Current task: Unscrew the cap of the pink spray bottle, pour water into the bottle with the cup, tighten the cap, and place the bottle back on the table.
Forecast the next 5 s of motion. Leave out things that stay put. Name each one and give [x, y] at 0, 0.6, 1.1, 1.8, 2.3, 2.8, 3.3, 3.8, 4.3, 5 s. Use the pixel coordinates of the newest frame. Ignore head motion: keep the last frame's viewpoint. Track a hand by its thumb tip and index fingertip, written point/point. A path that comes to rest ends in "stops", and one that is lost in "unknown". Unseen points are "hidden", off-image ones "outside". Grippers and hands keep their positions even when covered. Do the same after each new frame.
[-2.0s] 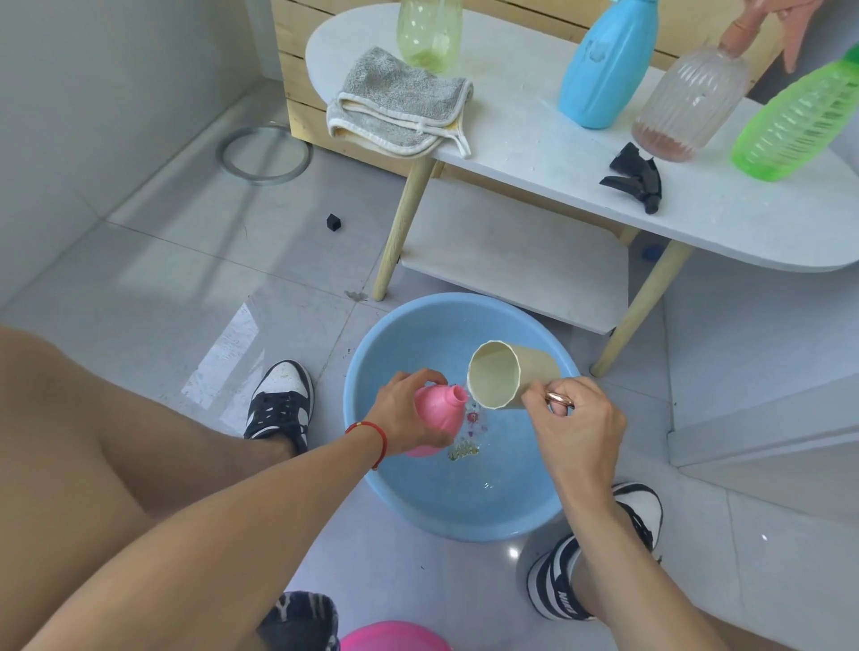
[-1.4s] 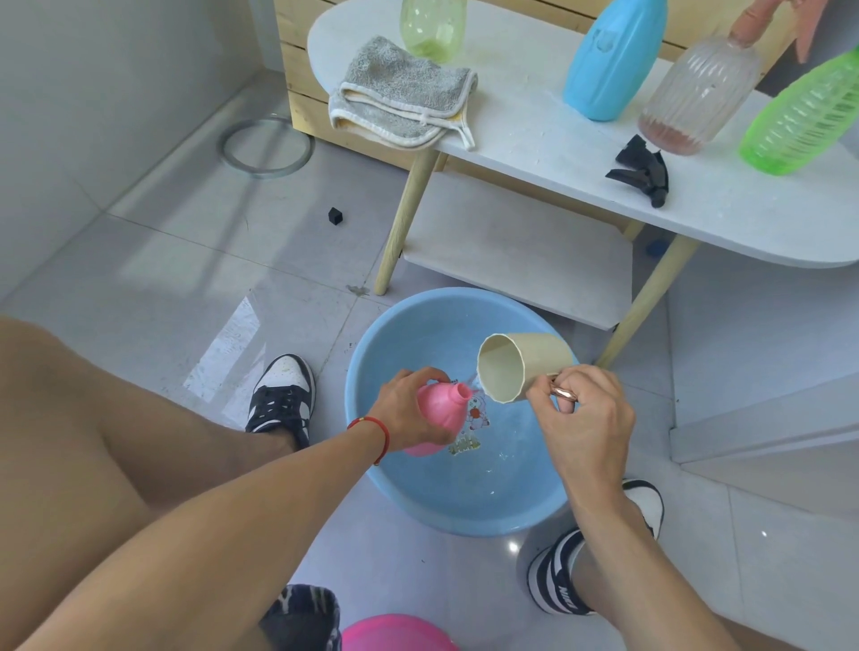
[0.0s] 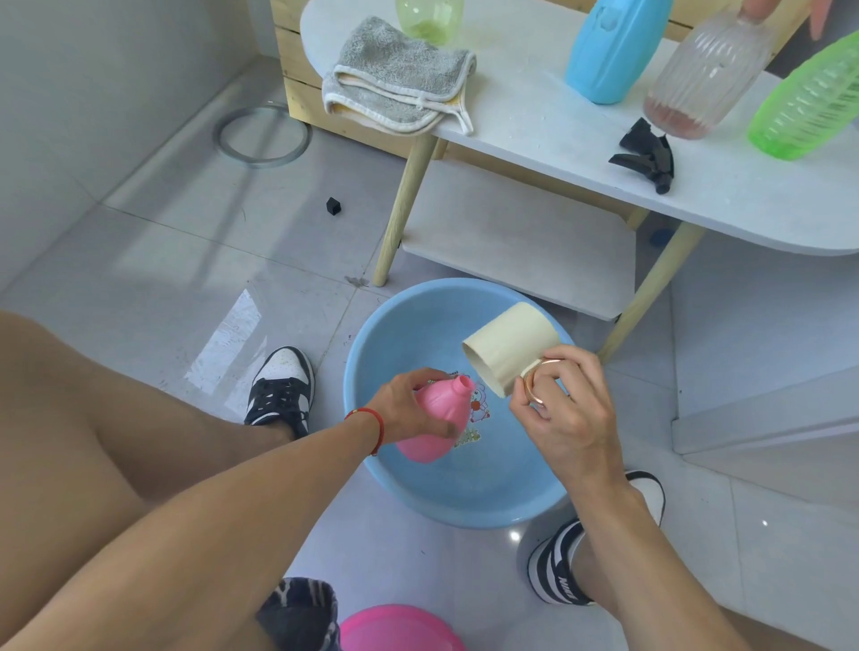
pink spray bottle: [435, 417] [433, 405] [421, 400] [427, 407] [433, 411] [433, 413] stops
cream cup with metal ring handle: [511, 348] [509, 403] [484, 396] [499, 369] [507, 366] [519, 356] [523, 346] [518, 343] [503, 349] [505, 402]
left hand: [459, 425]/[453, 379] [455, 416]/[435, 368] [445, 411]/[419, 369] [451, 418]/[430, 377] [457, 427]/[436, 380] [457, 427]/[435, 382] [459, 427]/[438, 382] [459, 429]/[442, 385] [458, 430]/[441, 387] [455, 429]/[434, 384]
right hand: [539, 367]/[543, 393] [511, 459]/[502, 468] [513, 406]/[505, 426] [533, 373]/[568, 408] [534, 375]/[560, 405] [549, 366]/[566, 396] [554, 355]/[566, 388] [548, 356]/[558, 386] [534, 367]/[545, 393] [511, 447]/[496, 446]

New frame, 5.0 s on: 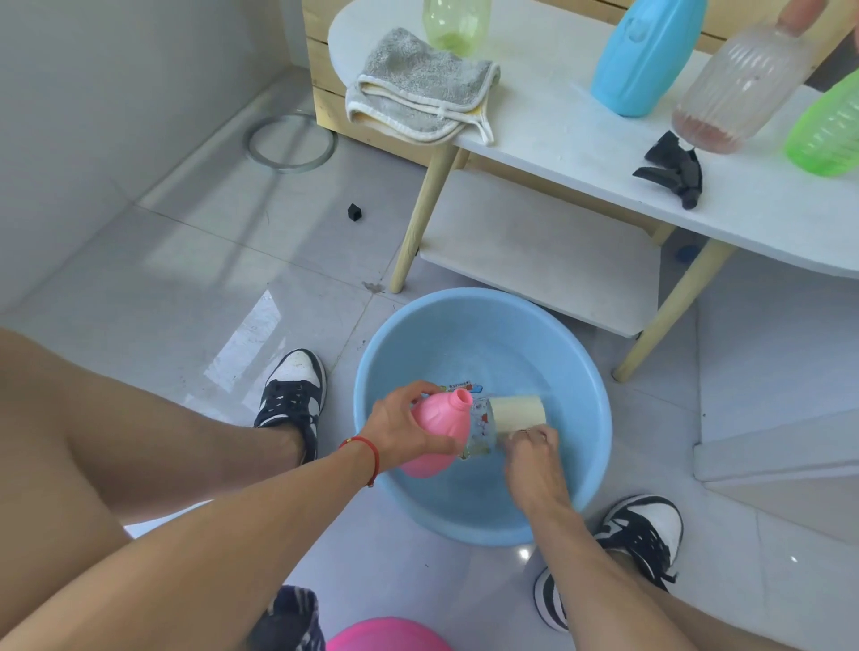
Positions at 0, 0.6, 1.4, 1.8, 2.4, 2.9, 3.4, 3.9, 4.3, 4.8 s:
cream cup with metal ring handle: [517, 416] [518, 391] [510, 388] [513, 387] [523, 380] [526, 376] [519, 374] [511, 372] [542, 406] [489, 407]
right hand: [520, 463]/[505, 461] [546, 406]/[567, 447] [550, 400]/[551, 420] [549, 401]/[566, 431] [554, 396]/[570, 424] [552, 389]/[564, 419] [543, 384]/[553, 411] [536, 387]/[545, 417] [542, 443]/[532, 445] [503, 422]/[498, 448]

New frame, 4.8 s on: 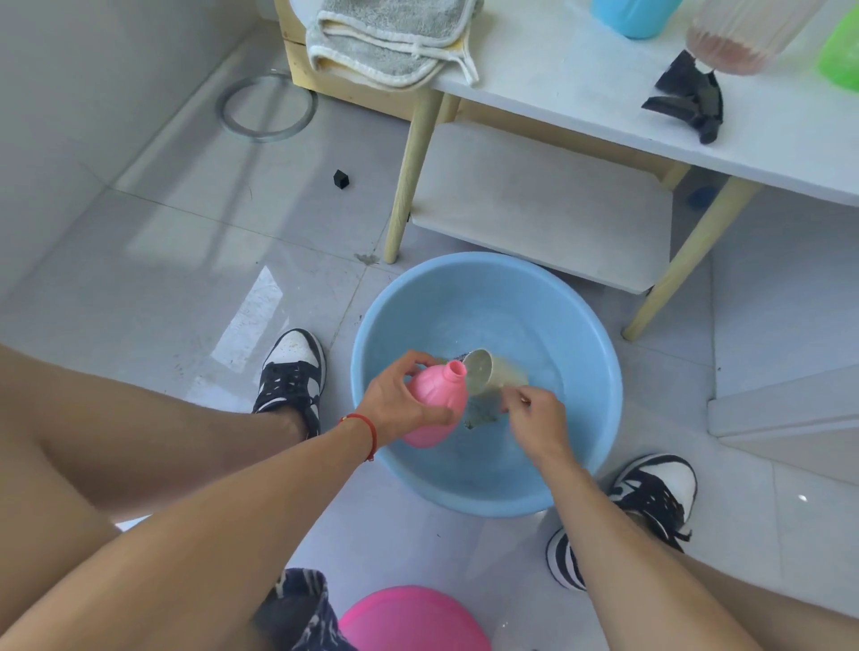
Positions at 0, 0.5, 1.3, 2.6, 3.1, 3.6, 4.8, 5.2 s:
pink spray bottle: [436, 401] [433, 402] [436, 408] [437, 411] [438, 412] [445, 406] [572, 206] [600, 118]
cream cup with metal ring handle: [493, 377] [516, 350] [509, 368] [515, 354] [513, 347] [538, 343] outside outside
left hand: [457, 411]/[438, 366] [455, 411]/[441, 362] [454, 417]/[444, 372] [456, 426]/[446, 378] [456, 427]/[446, 377] [468, 413]/[449, 371] [630, 198]/[611, 148] [693, 89]/[642, 57]
right hand: [508, 392]/[504, 418] [548, 365]/[552, 393] [547, 374]/[566, 402] [541, 364]/[555, 390] [544, 357]/[553, 385] [539, 359]/[555, 384] outside outside

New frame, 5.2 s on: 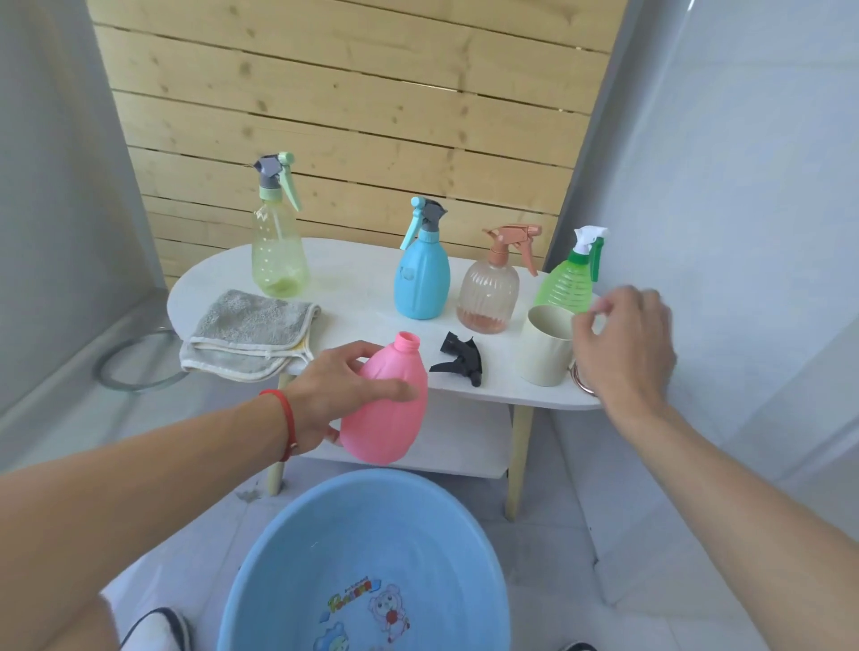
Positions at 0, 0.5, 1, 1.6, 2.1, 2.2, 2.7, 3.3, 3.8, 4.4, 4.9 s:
pink spray bottle: [385, 403] [349, 394] [330, 405] [341, 419] [344, 447] [340, 447] [332, 436] [348, 414] [357, 287] [359, 268] [353, 269]
black spray head: [460, 358] [449, 361] [481, 297] [454, 326] [381, 376] [387, 373] [390, 403] [403, 394] [360, 205] [362, 210] [353, 214]
left hand: [425, 390]/[407, 360] [382, 379]/[364, 353] [366, 391]/[344, 359] [375, 426]/[363, 377] [379, 452]/[374, 397] [376, 451]/[370, 395] [368, 454]/[360, 392] [384, 440]/[374, 376] [384, 264]/[356, 248] [373, 244]/[347, 246] [299, 230]/[235, 213]
right hand: [589, 315]/[595, 313] [440, 392]/[447, 344] [468, 298]/[464, 308] [438, 325]/[443, 338] [373, 405]/[385, 379] [371, 401]/[378, 348] [403, 384]/[440, 441] [409, 370]/[422, 373] [449, 323]/[431, 332] [449, 355]/[437, 361] [433, 359]/[422, 357]

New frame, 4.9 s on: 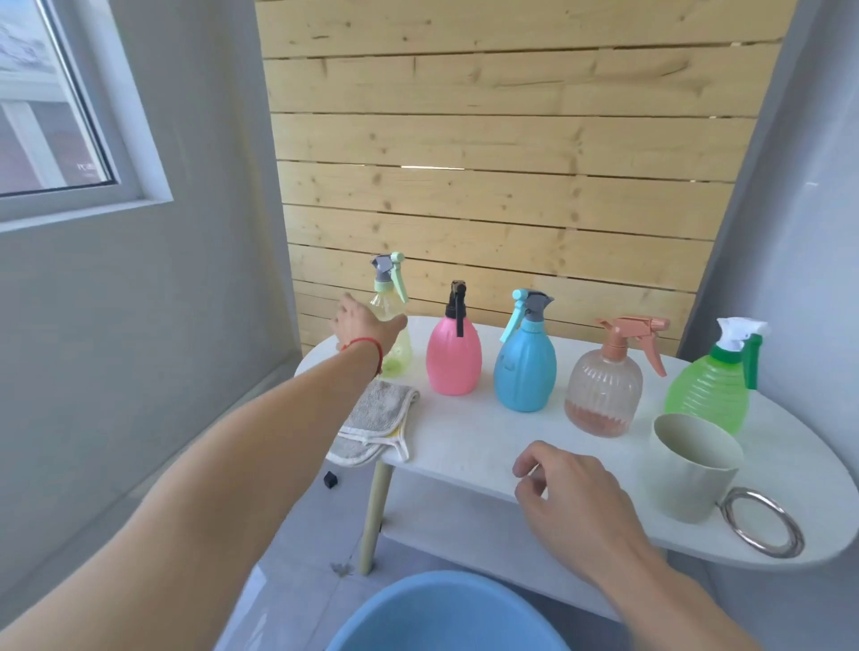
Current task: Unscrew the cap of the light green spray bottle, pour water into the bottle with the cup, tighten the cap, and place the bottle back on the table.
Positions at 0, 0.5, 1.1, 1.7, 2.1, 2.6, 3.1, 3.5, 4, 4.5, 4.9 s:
cream cup with metal ring handle: [690, 466] [690, 466] [690, 466] [690, 466] [690, 466] [690, 466] [690, 466] [706, 482] outside outside outside
light green translucent spray bottle: [391, 333] [379, 316] [404, 506] [367, 530] [311, 535] [314, 534] [371, 566] [422, 642] outside outside outside
grey and light green spray head: [388, 270] [436, 280] [494, 518] [485, 505] [579, 473] [565, 469] stops
left hand: [405, 317]/[354, 302] [401, 339]/[381, 286] [411, 545]/[423, 465] [398, 549]/[412, 478] [356, 522]/[351, 474] [360, 528]/[354, 473] [400, 565]/[405, 511] [442, 650]/[457, 588] outside outside outside
right hand: [531, 474]/[518, 468] [503, 392]/[497, 394] [448, 481]/[470, 504] [457, 494]/[466, 496] [547, 442]/[551, 456] [549, 483]/[549, 454] [709, 422]/[745, 426] [739, 481]/[758, 531] outside outside outside

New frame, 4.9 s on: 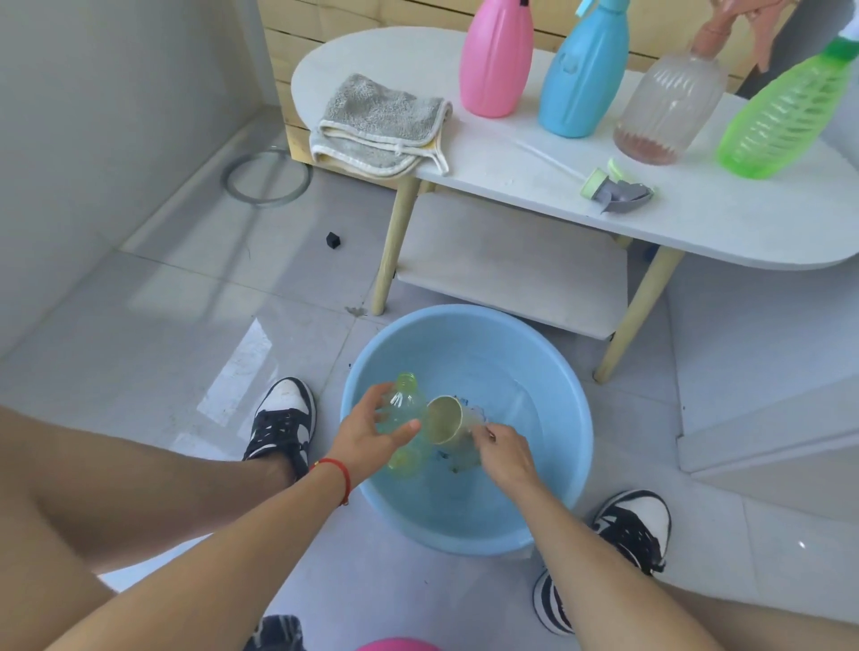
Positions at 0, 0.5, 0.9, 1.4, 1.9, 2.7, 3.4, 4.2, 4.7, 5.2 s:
cream cup with metal ring handle: [454, 427] [488, 401] [502, 386] [489, 386] [493, 387] [498, 384] [500, 374] [502, 368] [509, 409] [453, 420]
light green translucent spray bottle: [401, 425] [416, 427] [425, 424] [429, 427] [434, 429] [434, 438] [434, 444] [431, 448] [416, 432] [399, 426]
left hand: [419, 422]/[397, 387] [432, 435]/[418, 390] [447, 433]/[427, 388] [446, 439]/[428, 394] [448, 443]/[431, 397] [446, 448]/[430, 400] [447, 452]/[432, 403] [450, 446]/[436, 406] [436, 422]/[411, 395] [419, 424]/[401, 398]
right hand: [478, 431]/[481, 456] [523, 404]/[526, 438] [545, 393]/[567, 427] [530, 388]/[564, 422] [534, 394]/[558, 424] [541, 382]/[558, 420] [541, 372]/[548, 406] [536, 369]/[546, 405] [518, 476]/[508, 470] [484, 421]/[484, 448]

